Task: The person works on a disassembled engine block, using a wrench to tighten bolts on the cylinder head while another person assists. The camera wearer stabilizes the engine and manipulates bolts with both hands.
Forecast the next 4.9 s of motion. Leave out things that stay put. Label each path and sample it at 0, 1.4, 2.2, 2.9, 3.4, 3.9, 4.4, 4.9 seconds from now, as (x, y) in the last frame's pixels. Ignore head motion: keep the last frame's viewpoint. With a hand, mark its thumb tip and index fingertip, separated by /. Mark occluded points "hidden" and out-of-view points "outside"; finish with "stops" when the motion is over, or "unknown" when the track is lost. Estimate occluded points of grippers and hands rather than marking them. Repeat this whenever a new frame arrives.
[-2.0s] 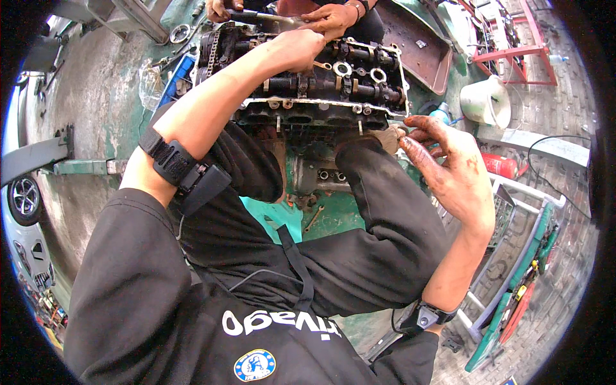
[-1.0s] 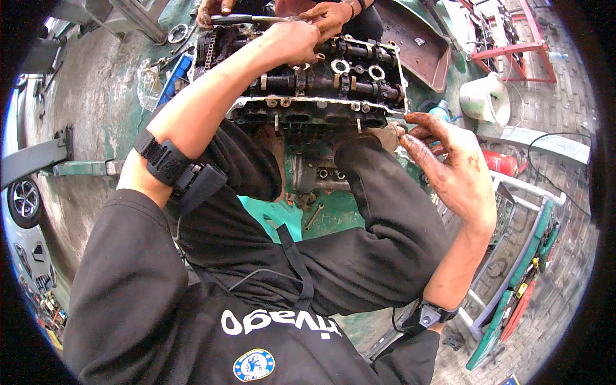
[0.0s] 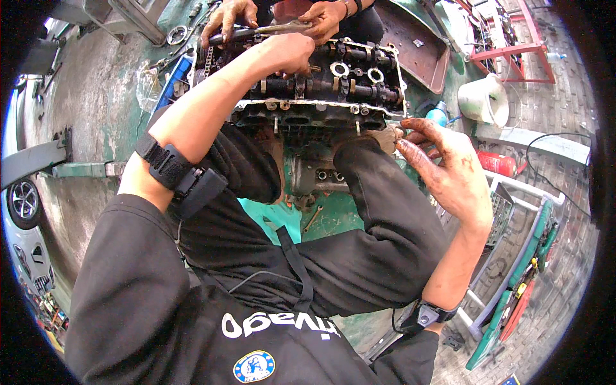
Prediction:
right hand: (405, 147)/(407, 124) (402, 147)/(403, 124) (407, 147)/(409, 137) (403, 148)/(406, 136) (397, 146)/(401, 132) (398, 145)/(402, 127) (388, 141)/(392, 123) (384, 136)/(390, 119)

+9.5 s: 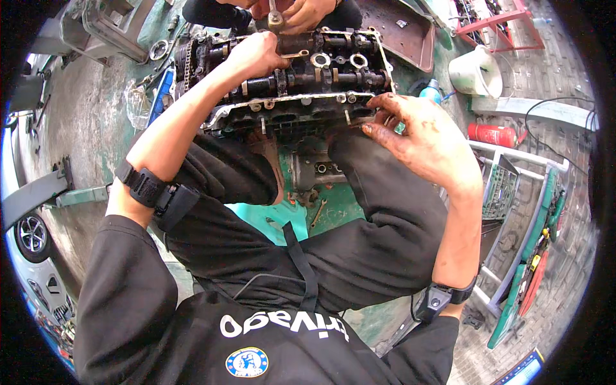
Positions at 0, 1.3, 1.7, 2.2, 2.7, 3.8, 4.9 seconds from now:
metal combination wrench: (288, 57) (326, 58) (319, 52) (308, 70) (311, 63) (278, 92) (275, 91)
left hand: (287, 63)/(268, 54) (333, 43)/(336, 53) (297, 20)/(300, 31) (287, 68)/(273, 66) stops
right hand: (374, 130)/(381, 108) (329, 98)/(341, 75) (342, 74)/(337, 73) (331, 72)/(341, 74) (337, 64)/(342, 51) (262, 114)/(262, 124) (270, 128)/(257, 116)

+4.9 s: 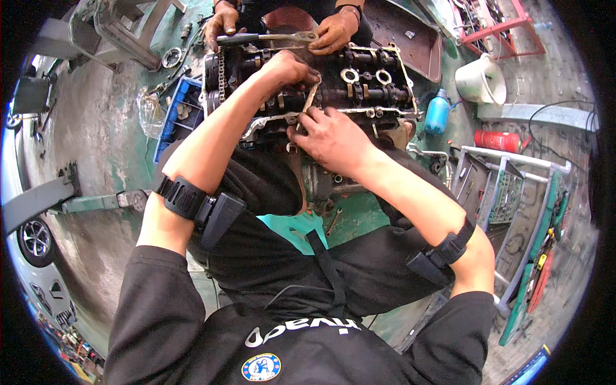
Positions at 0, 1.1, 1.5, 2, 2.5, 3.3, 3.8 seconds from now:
metal combination wrench: (308, 104) (312, 64) (313, 51) (304, 75) (293, 105) (324, 89) (355, 98)
left hand: (318, 80)/(307, 78) outside/(228, 1) outside outside (274, 9)/(262, 10) (327, 69)/(322, 66) (329, 72)/(319, 72)
right hand: (307, 141)/(294, 129) (269, 58)/(278, 56) (298, 40)/(309, 37) (279, 93)/(285, 80) (280, 111)/(286, 108) (324, 116)/(328, 109) (369, 107)/(367, 107)

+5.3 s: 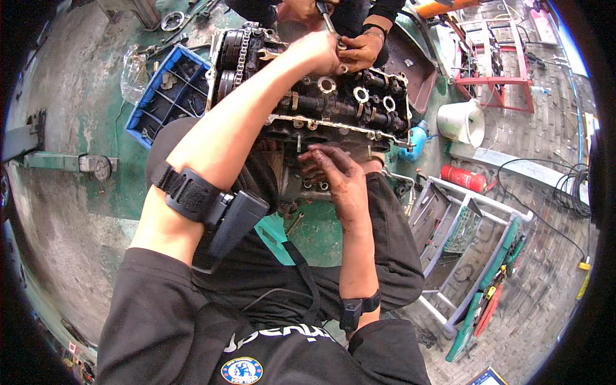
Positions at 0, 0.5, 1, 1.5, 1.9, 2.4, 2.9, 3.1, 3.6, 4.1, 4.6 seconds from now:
metal combination wrench: (273, 56) (349, 111) (358, 113) (357, 114) (362, 113) (362, 113) (312, 119) (313, 118) (331, 103) (358, 110) (358, 111)
left hand: (339, 74)/(328, 60) (370, 68)/(359, 73) (348, 84)/(329, 84) (336, 91)/(319, 81) (339, 95)/(318, 80) (338, 94)/(319, 73) (333, 90)/(323, 77) (336, 91)/(323, 79) (351, 74)/(330, 67) (337, 85)/(323, 74) (340, 94)/(324, 86)
right hand: (320, 154)/(312, 149) (353, 145)/(342, 132) (384, 140)/(380, 135) (388, 137)/(382, 132) (393, 129)/(389, 123) (390, 142)/(381, 134) (347, 167)/(331, 159) (335, 138)/(318, 130) (330, 123)/(317, 117) (387, 132)/(384, 128) (385, 129)/(382, 126)

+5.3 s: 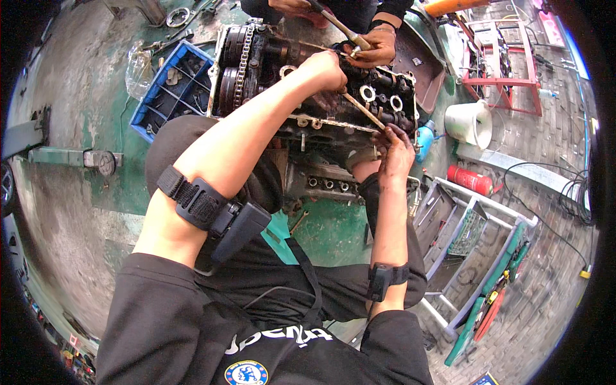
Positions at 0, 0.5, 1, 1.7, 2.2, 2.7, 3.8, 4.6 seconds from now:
metal combination wrench: (364, 111) (364, 111) (355, 120) (331, 109) (314, 103) (353, 117) (362, 111) (363, 110)
left hand: (342, 87)/(328, 73) (341, 95)/(324, 75) (340, 91)/(324, 74) (339, 86)/(331, 74) (350, 85)/(338, 77) (361, 82)/(351, 81) (345, 92)/(324, 78) (337, 87)/(322, 84)
right hand: (389, 128)/(388, 123) (391, 133)/(392, 127) (372, 150)/(369, 147) (302, 182)/(297, 172) (320, 167)/(315, 157) (352, 151)/(348, 142) (386, 130)/(383, 127) (393, 129)/(390, 125)

